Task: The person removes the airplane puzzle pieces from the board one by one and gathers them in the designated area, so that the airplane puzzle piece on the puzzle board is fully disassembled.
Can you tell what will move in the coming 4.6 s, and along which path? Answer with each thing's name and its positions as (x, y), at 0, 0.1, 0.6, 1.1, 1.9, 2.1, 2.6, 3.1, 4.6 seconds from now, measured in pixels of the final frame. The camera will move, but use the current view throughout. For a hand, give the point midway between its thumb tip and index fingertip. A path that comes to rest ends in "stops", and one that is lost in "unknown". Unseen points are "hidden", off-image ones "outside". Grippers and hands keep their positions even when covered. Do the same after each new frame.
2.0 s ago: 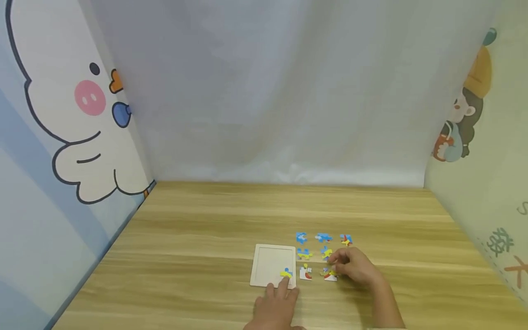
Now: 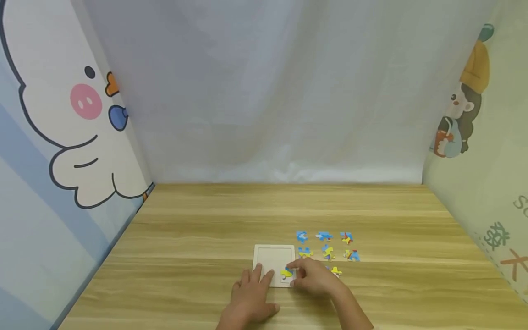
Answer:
yellow, blue and white corner puzzle piece: (286, 274) (286, 274) (286, 274) (285, 274) (284, 275) (289, 275) (304, 272) (325, 268) (361, 272)
right hand: (284, 269) (284, 269) (282, 270) (285, 265) (282, 264) (286, 265) (300, 261) (319, 257) (355, 263)

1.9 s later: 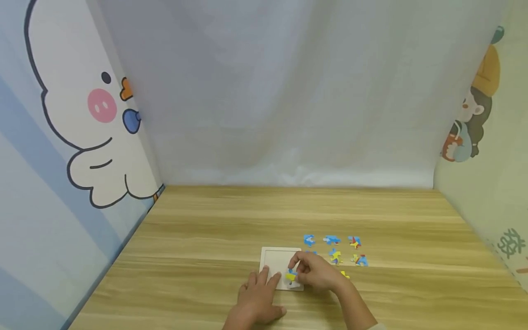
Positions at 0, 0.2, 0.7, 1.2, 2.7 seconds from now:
yellow, blue and white corner puzzle piece: (291, 278) (296, 278) (311, 275) (332, 272) (368, 276)
right hand: (289, 267) (292, 267) (306, 264) (326, 261) (362, 267)

